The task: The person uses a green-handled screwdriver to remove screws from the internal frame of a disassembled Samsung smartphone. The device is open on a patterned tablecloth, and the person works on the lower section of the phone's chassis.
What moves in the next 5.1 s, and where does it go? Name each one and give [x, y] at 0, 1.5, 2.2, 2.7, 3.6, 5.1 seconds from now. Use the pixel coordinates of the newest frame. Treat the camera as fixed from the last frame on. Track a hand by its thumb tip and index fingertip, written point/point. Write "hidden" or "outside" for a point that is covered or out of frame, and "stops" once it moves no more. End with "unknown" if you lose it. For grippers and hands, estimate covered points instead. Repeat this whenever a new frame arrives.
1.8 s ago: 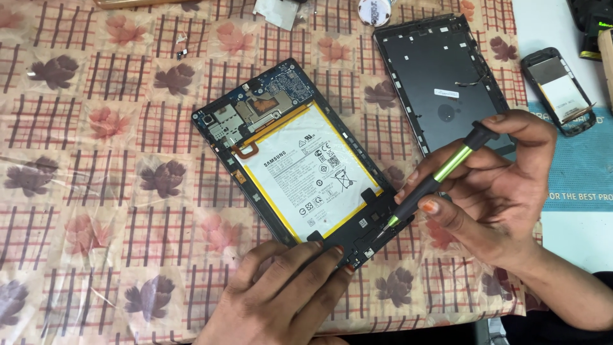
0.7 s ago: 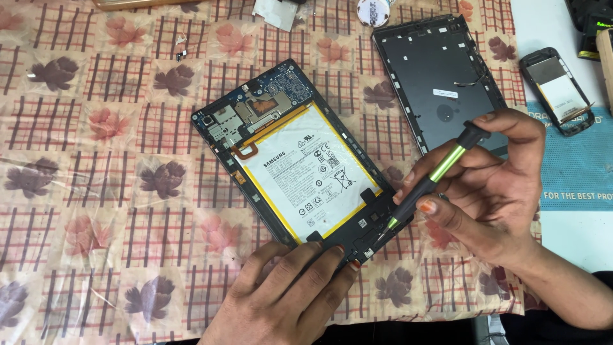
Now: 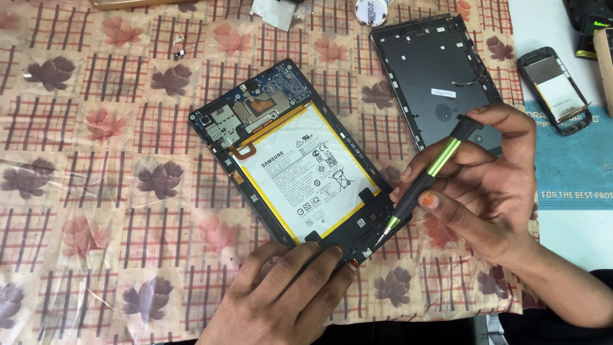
left hand: [329, 298]/[344, 270] [328, 298]/[342, 270] [353, 327]/[338, 275] unknown
right hand: [427, 191]/[472, 115] [423, 189]/[465, 114] [425, 188]/[466, 114] [423, 191]/[463, 114] [419, 190]/[456, 114] [427, 189]/[467, 118]

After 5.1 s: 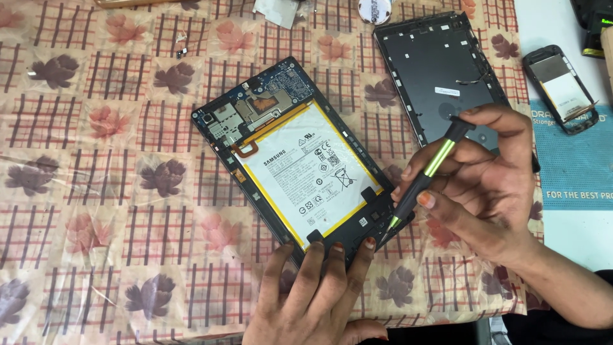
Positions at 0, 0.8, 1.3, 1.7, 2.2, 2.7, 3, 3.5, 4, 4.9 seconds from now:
green and black precision screwdriver: [427, 174] [447, 214] [438, 234] [445, 240] [437, 254] [453, 260] [443, 270] [436, 272] [441, 269] [522, 83]
left hand: [390, 334]/[362, 244] [376, 317]/[359, 251] [331, 295]/[337, 270] [332, 299]/[334, 272] [333, 299]/[335, 272] [333, 300]/[334, 273] [334, 301]/[335, 272] [333, 301]/[335, 272] [332, 302]/[334, 272] [329, 299]/[329, 272]
right hand: [426, 189]/[467, 117] [441, 229]/[508, 175] [439, 263]/[475, 211] [470, 268]/[430, 226] [493, 257]/[421, 242] [502, 271]/[420, 253] [482, 282]/[413, 246] [486, 284]/[411, 251] [472, 291]/[407, 254] [496, 101]/outside

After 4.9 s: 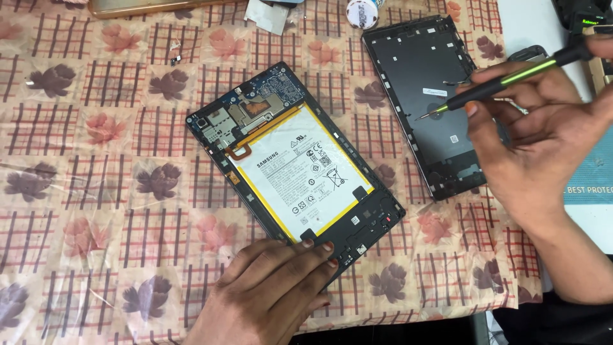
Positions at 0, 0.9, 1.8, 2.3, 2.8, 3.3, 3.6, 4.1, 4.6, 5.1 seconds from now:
green and black precision screwdriver: [505, 81] [457, 151] [425, 184] [426, 183] [428, 182] [435, 206] [419, 259] [429, 248] [423, 257] [432, 253]
right hand: [482, 100]/[586, 59] [446, 161]/[536, 95] [411, 207]/[475, 140] [413, 206]/[476, 140] [417, 204]/[485, 137] [419, 231]/[450, 178] [481, 261]/[405, 243] [504, 237]/[428, 232] [484, 264]/[389, 256] [430, 277]/[395, 241]

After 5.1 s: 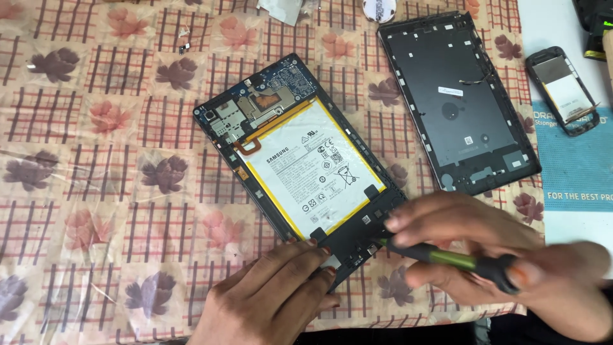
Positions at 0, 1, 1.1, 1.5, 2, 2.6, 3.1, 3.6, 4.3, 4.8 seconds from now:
green and black precision screwdriver: [440, 256] [484, 157] [525, 97] [523, 69] [503, 74] [477, 117] [411, 187] [402, 194] [416, 175] [423, 192]
left hand: [331, 298]/[325, 276] [331, 298]/[322, 276] [331, 299]/[321, 278] [328, 299]/[316, 279] [327, 299]/[311, 284] [332, 300]/[316, 261] [335, 303]/[322, 257] [345, 306]/[326, 251] [343, 296]/[323, 254] [344, 297]/[326, 243]
right hand: [437, 281]/[401, 242] [451, 178]/[462, 166] [478, 131]/[494, 119] [496, 89]/outside [484, 91]/[598, 54] [464, 130]/[567, 70] [406, 206]/[464, 142] [402, 214]/[455, 148] [409, 196]/[472, 132] [415, 207]/[486, 158]

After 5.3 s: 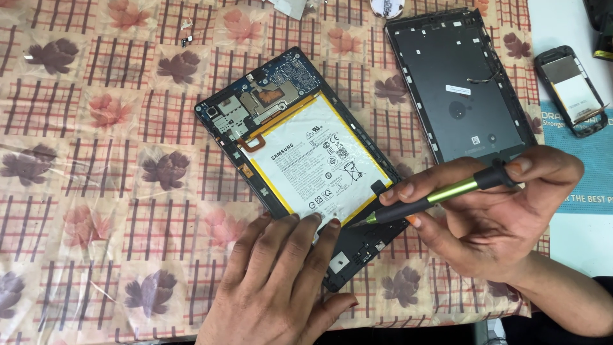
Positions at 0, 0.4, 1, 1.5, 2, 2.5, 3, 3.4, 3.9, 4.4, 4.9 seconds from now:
green and black precision screwdriver: [430, 198] [432, 198] [434, 243] [431, 239] [431, 234] [429, 235] [427, 234] [429, 239] [444, 200] [433, 213] [435, 216]
left hand: [349, 302]/[324, 230] [351, 300]/[325, 231] [335, 271]/[319, 256] [335, 272]/[321, 259] [329, 275]/[325, 260] [328, 274]/[325, 260] [326, 273]/[325, 259] [328, 273]/[326, 259] [328, 271]/[322, 249] [318, 268]/[322, 249] [318, 270]/[322, 250]
right hand: [422, 210]/[502, 164] [426, 212]/[496, 165] [425, 256]/[482, 197] [421, 255]/[459, 199] [422, 252]/[469, 190] [421, 253]/[462, 189] [422, 253]/[469, 191] [421, 259]/[422, 215] [424, 225]/[432, 181] [421, 237]/[417, 201] [420, 242]/[420, 212]

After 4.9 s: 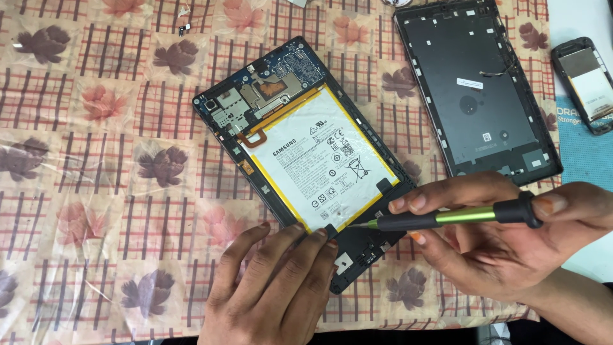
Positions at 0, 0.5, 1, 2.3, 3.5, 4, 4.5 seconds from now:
green and black precision screwdriver: [442, 218] [447, 221] [446, 212] [446, 233] [445, 237] [456, 225] [452, 218]
left hand: [320, 270]/[324, 251] [319, 270]/[325, 250] [320, 267]/[324, 248] [335, 267]/[322, 249] [328, 269]/[324, 259] [330, 269]/[324, 251] [318, 258]/[319, 247]
right hand: [425, 243]/[426, 213] [427, 242]/[438, 207] [428, 231]/[441, 196] [430, 255]/[434, 218] [428, 258]/[432, 219] [431, 242]/[442, 201] [428, 236]/[439, 195]

